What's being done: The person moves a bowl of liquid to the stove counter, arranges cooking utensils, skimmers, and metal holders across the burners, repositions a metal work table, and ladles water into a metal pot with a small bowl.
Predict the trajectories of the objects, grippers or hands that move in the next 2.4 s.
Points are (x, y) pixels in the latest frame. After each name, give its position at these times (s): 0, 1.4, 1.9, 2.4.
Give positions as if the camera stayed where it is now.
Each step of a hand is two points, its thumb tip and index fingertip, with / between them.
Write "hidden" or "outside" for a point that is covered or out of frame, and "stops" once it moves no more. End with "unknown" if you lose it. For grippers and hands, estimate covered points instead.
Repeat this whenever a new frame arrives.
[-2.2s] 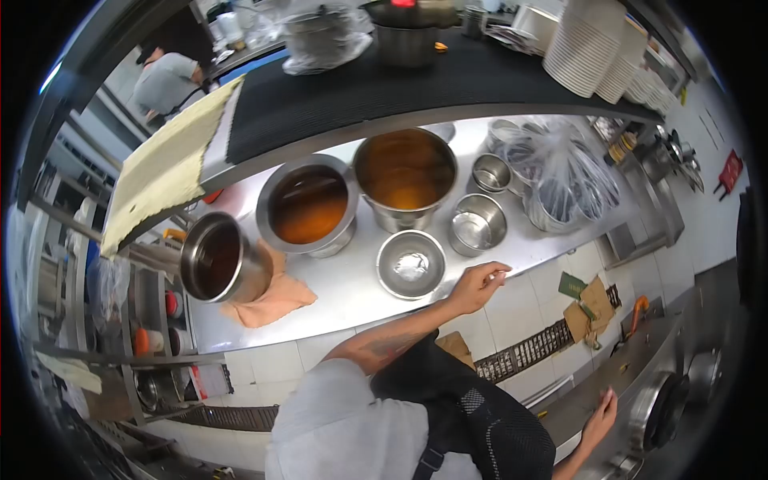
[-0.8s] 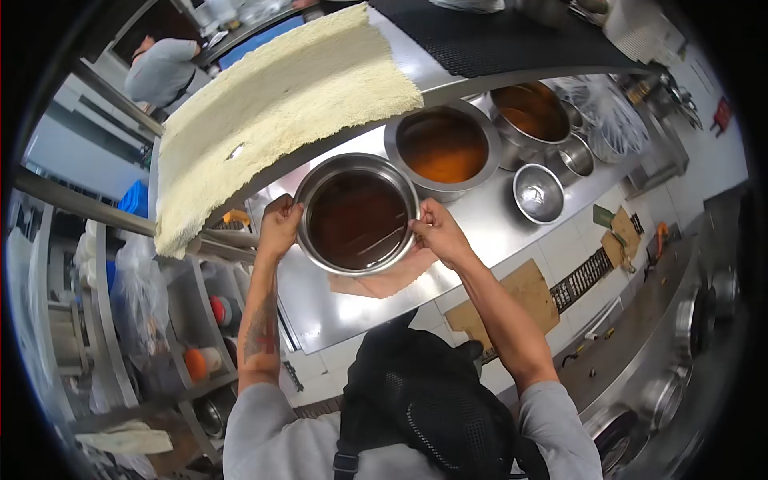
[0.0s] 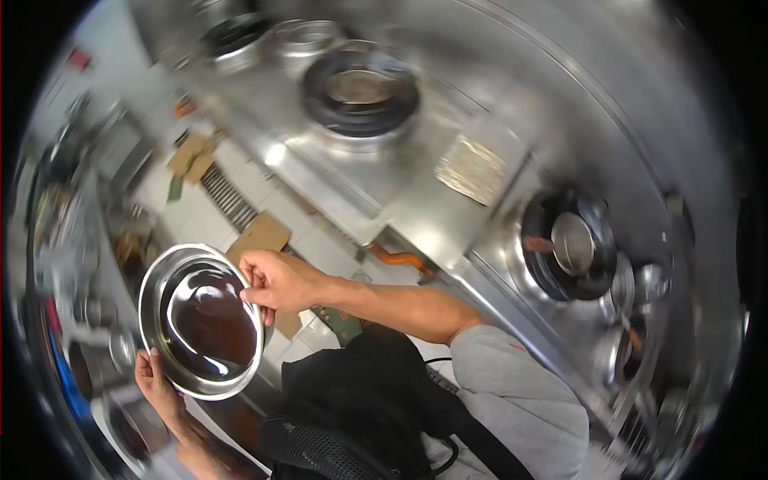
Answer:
steel pot of dark liquid: (202, 320) (503, 135) stops
mesh strainer with wire handle: (359, 88) (359, 88) (408, 71) (511, 115)
left hand: (157, 346)/(161, 358) (457, 89)/(446, 72) (398, 145)/(391, 151) (210, 288)/(208, 294)
right hand: (247, 292)/(256, 283) (527, 147)/(518, 152) (401, 112)/(396, 114) (495, 147)/(510, 148)

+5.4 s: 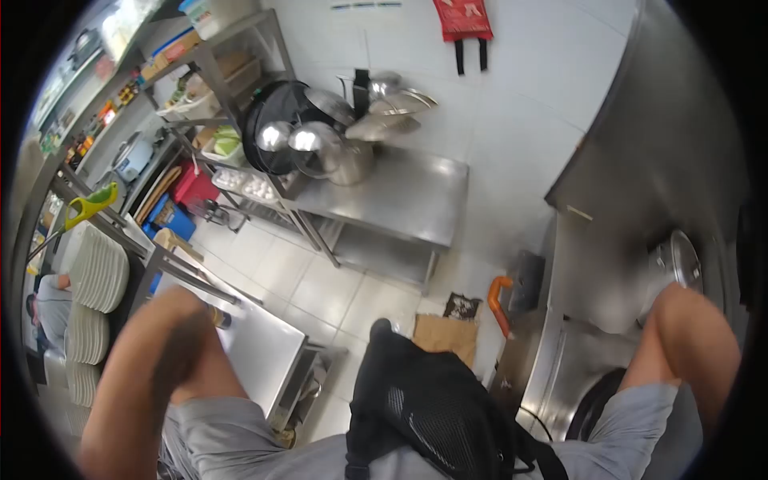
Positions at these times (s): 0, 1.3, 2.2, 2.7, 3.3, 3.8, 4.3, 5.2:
steel ladle with orange wooden grip: (314, 144) (221, 22) (376, 11) (322, 224) (290, 242) (305, 263) (313, 265) (326, 212)

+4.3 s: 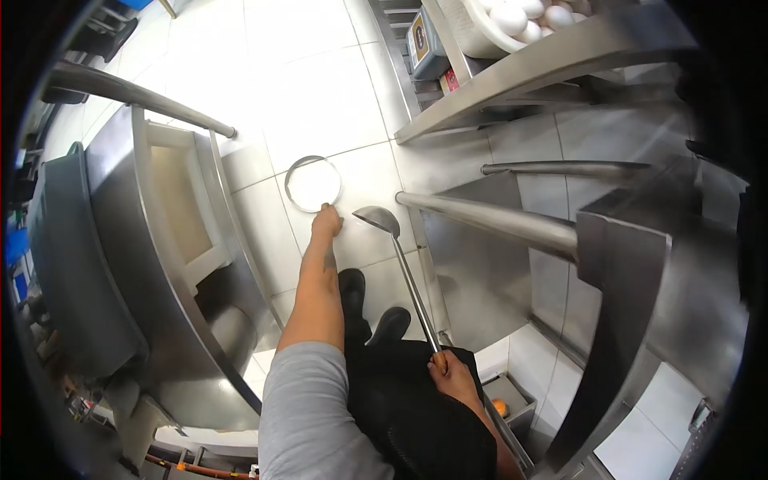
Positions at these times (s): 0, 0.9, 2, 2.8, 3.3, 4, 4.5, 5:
steel ladle with orange wooden grip: (377, 220) (472, 411) outside outside stops
metal ring: (312, 184) (344, 378) hidden hidden hidden hidden hidden hidden
left hand: (342, 214)/(331, 210) (371, 460)/(382, 442) outside outside outside unknown
right hand: (431, 361)/(439, 356) outside outside outside outside outside outside unknown

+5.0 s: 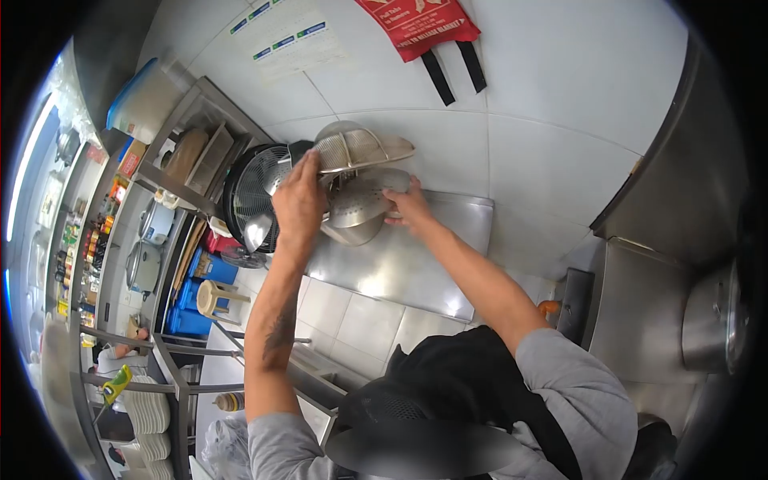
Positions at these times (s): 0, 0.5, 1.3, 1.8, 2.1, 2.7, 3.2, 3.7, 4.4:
pair of large mesh strainers: (360, 151) (164, 131) (571, 139) outside outside stops
perforated steel skimmer: (366, 198) (369, 203) (374, 201) (374, 201) (374, 201) (374, 201) (306, 59) hidden outside
left hand: (311, 177)/(315, 148) (110, 170)/(108, 151) (322, 190)/(318, 97) (497, 346)/(499, 342) (474, 359)/(474, 357) (345, 208)/(352, 187) (168, 98)/(174, 79) (463, 317)/(469, 313) (340, 214)/(338, 210)
right hand: (383, 188)/(406, 175) (385, 193)/(412, 183) (487, 379)/(509, 374) (630, 477)/(626, 478) outside/(615, 459) (407, 290)/(407, 280) (359, 219)/(389, 193) outside (656, 415)/(669, 402)

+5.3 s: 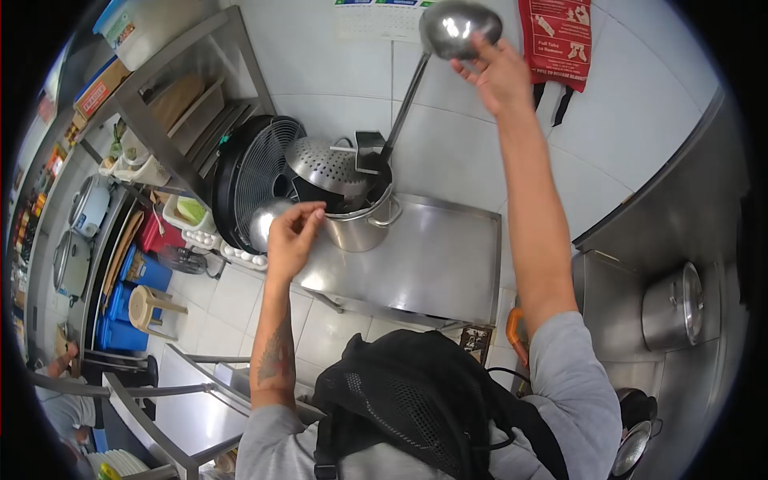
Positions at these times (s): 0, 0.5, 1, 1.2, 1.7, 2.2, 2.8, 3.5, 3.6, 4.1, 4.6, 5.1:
steel ladle with dark wooden grip: (460, 30) (690, 148) (709, 371) (651, 450) hidden hidden hidden hidden hidden (634, 449) stops
steel ladle with orange wooden grip: (269, 223) (269, 223) (269, 223) (269, 223) (269, 223) (278, 224) (265, 217) (232, 179) (222, 160) (104, 103) (508, 96) (684, 264)
curved metal holder with rod: hidden hidden hidden hidden hidden (358, 170) (366, 171) (439, 173) (443, 180) (465, 255) (462, 271) (462, 271)
curved metal holder with rod: (314, 192) (314, 192) (314, 192) (314, 192) (314, 192) (314, 192) (314, 192) (304, 161) (299, 156) (229, 113) (507, 189) (658, 378)
left hand: (323, 210)/(326, 203) (529, 208)/(520, 197) (635, 384)/(635, 381) (582, 318)/(577, 319) (442, 258)/(442, 264) (306, 220)/(292, 214) (298, 187)/(293, 183) (276, 148)/(271, 153) (270, 137)/(266, 140) (174, 54)/(196, 39) (541, 145)/(526, 132) (666, 278)/(670, 249)

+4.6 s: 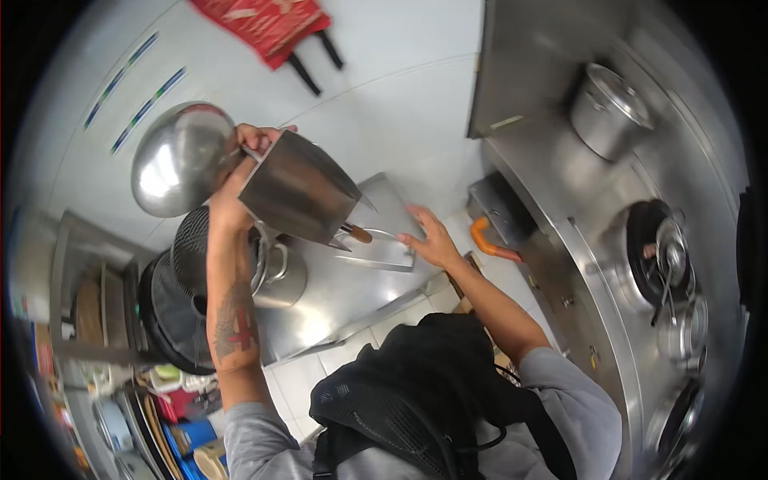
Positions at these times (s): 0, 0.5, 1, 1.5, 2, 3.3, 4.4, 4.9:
steel ladle with orange wooden grip: (184, 158) (572, 87) (591, 111) (476, 169) (335, 208) (294, 225) (717, 354) outside
curved metal holder with rod: (378, 250) (378, 250) (378, 250) (378, 250) (364, 250) (349, 269) (639, 381) (580, 479)
curved metal holder with rod: (300, 188) (639, 193) (674, 251) (667, 247) (667, 247) (667, 247) (667, 247) hidden
bunch of metal rings: (235, 266) (235, 266) (235, 266) (235, 266) (235, 266) (194, 253) (696, 260) (697, 285)
left hand: (273, 136)/(254, 140) (546, 109)/(531, 76) (518, 124)/(506, 106) (483, 154)/(488, 156) (396, 239)/(399, 239) (197, 242)/(205, 240) (680, 250)/(669, 227) (691, 288)/(691, 276)
right hand: (402, 230)/(407, 208) (654, 212)/(654, 213) (675, 266)/(674, 271) (551, 251)/(545, 222) (425, 245)/(432, 249) (356, 263)/(366, 258) (636, 416)/(636, 419) outside

